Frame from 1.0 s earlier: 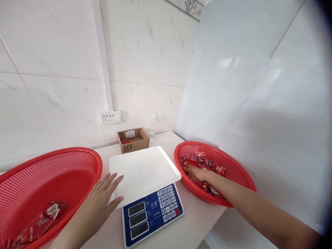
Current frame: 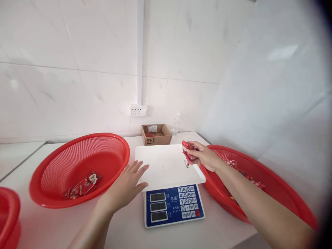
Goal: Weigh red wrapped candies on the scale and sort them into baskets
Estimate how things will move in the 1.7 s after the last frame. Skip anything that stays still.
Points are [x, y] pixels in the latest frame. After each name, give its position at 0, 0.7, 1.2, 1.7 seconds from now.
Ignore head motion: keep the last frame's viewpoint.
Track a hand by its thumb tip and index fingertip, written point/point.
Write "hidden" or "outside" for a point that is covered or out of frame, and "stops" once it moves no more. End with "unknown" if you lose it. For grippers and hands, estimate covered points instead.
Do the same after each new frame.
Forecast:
flat red packet with white logo: [188, 147] [172, 148] [178, 143] [172, 154]
dark red candy packet with white lettering: [190, 158] [163, 165] stops
right hand: [186, 149]/[185, 144] [175, 147]/[175, 145] [181, 142]/[181, 140] [170, 155]/[168, 149]

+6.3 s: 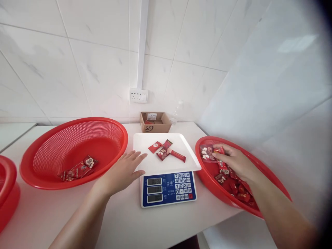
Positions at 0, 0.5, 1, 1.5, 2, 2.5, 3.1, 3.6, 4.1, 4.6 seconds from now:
dark red candy packet with white lettering: [220, 151] [171, 160] stops
dark red candy wrapper: hidden hidden hidden [203, 191] [175, 194] [162, 168] [155, 165] [148, 164] stops
small red candy packet with white label: hidden hidden hidden [202, 179] [186, 177] [188, 175] [180, 176] [177, 180] [170, 164] [164, 166]
left hand: [144, 170]/[146, 154] [143, 170]/[145, 154] [142, 171]/[145, 155] [158, 185]/[162, 166] [178, 208]/[173, 201] [156, 173]/[155, 178] [155, 164]/[155, 164] [167, 186]/[168, 181] [150, 163]/[151, 161] [145, 160]/[150, 157]
right hand: [211, 152]/[209, 148] [178, 151]/[175, 148] [180, 146]/[177, 142] [203, 163]/[200, 160] [181, 174]/[178, 168] [189, 166]/[193, 162] [186, 169]/[185, 163] [170, 180]/[167, 169] [165, 164]/[168, 157] [177, 169]/[176, 163]

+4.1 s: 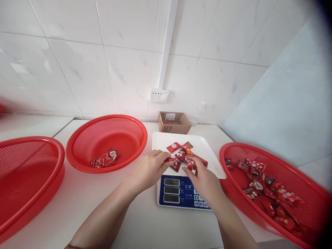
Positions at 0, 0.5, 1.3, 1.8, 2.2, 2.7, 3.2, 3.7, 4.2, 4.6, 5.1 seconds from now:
small red and gold candy: [189, 151] [189, 151] [189, 151] [189, 151] [189, 151] [189, 151] [189, 151] [184, 147] [187, 147] [217, 149] hidden
small red candy packet with white label: [190, 166] [183, 167] stops
left hand: [171, 161]/[171, 160] [166, 158]/[171, 155] [160, 148]/[164, 142] [161, 149]/[165, 146] [160, 148]/[164, 145] [157, 146]/[160, 141] [158, 147]/[161, 143] [160, 149]/[163, 144] [163, 151]/[165, 146] [162, 150]/[164, 145] [170, 157]/[172, 150]
right hand: [185, 166]/[187, 158] [199, 172]/[197, 166] [202, 177]/[200, 173] [200, 178]/[198, 173] [200, 175]/[198, 171] [195, 158]/[191, 153] [194, 152]/[190, 152] [187, 147]/[185, 144] [186, 148]/[187, 146] [219, 152]/[221, 149] [215, 168]/[213, 160]

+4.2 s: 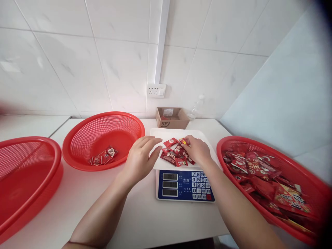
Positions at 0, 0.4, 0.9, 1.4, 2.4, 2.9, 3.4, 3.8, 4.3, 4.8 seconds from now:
red plastic basket: [104, 140] [104, 140] [104, 140] [104, 140] [91, 219] outside outside stops
small red and gold candy: [184, 142] [212, 142] hidden hidden hidden hidden hidden hidden hidden hidden
left hand: [159, 147]/[162, 142] [158, 145]/[161, 140] [167, 153]/[169, 145] [151, 154]/[152, 144] [57, 176]/[50, 173] [62, 165]/[73, 155] [98, 145]/[101, 140] [144, 165]/[144, 151] [177, 160]/[180, 150] [142, 136]/[145, 132]
right hand: [184, 143]/[184, 141] [216, 145]/[218, 142] [212, 162]/[211, 153] [209, 163]/[208, 153] [208, 165]/[207, 155] unknown

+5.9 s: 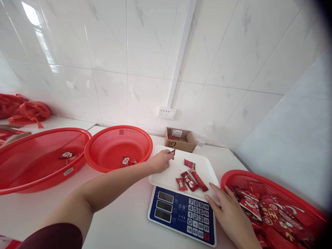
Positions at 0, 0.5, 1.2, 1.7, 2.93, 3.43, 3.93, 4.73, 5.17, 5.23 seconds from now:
long red candy stick: [200, 181] [200, 181] [203, 179] [196, 166] [141, 146] [130, 151] stops
dark red candy packet with white lettering: [190, 181] [190, 181] [196, 179] hidden hidden hidden hidden hidden hidden hidden
small red candy packet with white label: [182, 184] [182, 184] [184, 178] [185, 174] hidden hidden hidden hidden hidden hidden
tiny bright red candy: hidden hidden hidden hidden hidden hidden hidden [206, 170] [164, 169] [164, 169]
plain red snack pouch: hidden hidden hidden hidden hidden hidden hidden [213, 171] [190, 165] [188, 166]
left hand: [167, 160]/[173, 160] [152, 159]/[155, 147] [204, 189]/[203, 175] [195, 168]/[190, 164] [142, 149]/[141, 143] [133, 168]/[136, 160] [156, 164]/[159, 154] [161, 169]/[165, 159] [160, 171]/[164, 160] [160, 172]/[164, 162]
right hand: [209, 195]/[209, 185] [208, 194]/[209, 185] [209, 194]/[209, 184] [210, 195]/[210, 185] [209, 195]/[209, 186] [210, 194]/[208, 185] [256, 235]/[252, 208] [206, 163]/[205, 160] [187, 158]/[188, 156] [186, 160]/[188, 156]

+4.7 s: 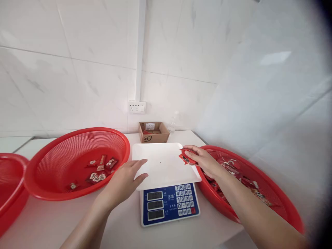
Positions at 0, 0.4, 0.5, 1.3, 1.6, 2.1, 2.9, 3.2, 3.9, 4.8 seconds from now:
tiny bright red candy: [184, 156] [146, 168] stops
plain red snack pouch: [190, 156] [170, 157] [168, 158] [168, 165] stops
bunch of red and white candy packets: hidden hidden hidden hidden hidden hidden [210, 169] [214, 162] [155, 163] [155, 167]
left hand: [146, 172]/[147, 160] [145, 175]/[146, 161] [145, 176]/[146, 162] [152, 180]/[152, 170] [150, 176]/[150, 163] [151, 177]/[151, 165] [150, 178]/[151, 165] [149, 180]/[152, 166] [152, 186]/[154, 172] [151, 187]/[154, 172]
right hand: [184, 151]/[182, 148] [167, 152]/[167, 148] [167, 154]/[167, 148] [198, 159]/[196, 148] [229, 188]/[227, 176] [229, 184]/[222, 176] [215, 177]/[204, 164] [214, 158]/[211, 156] [161, 161]/[157, 154] [167, 150]/[163, 142]

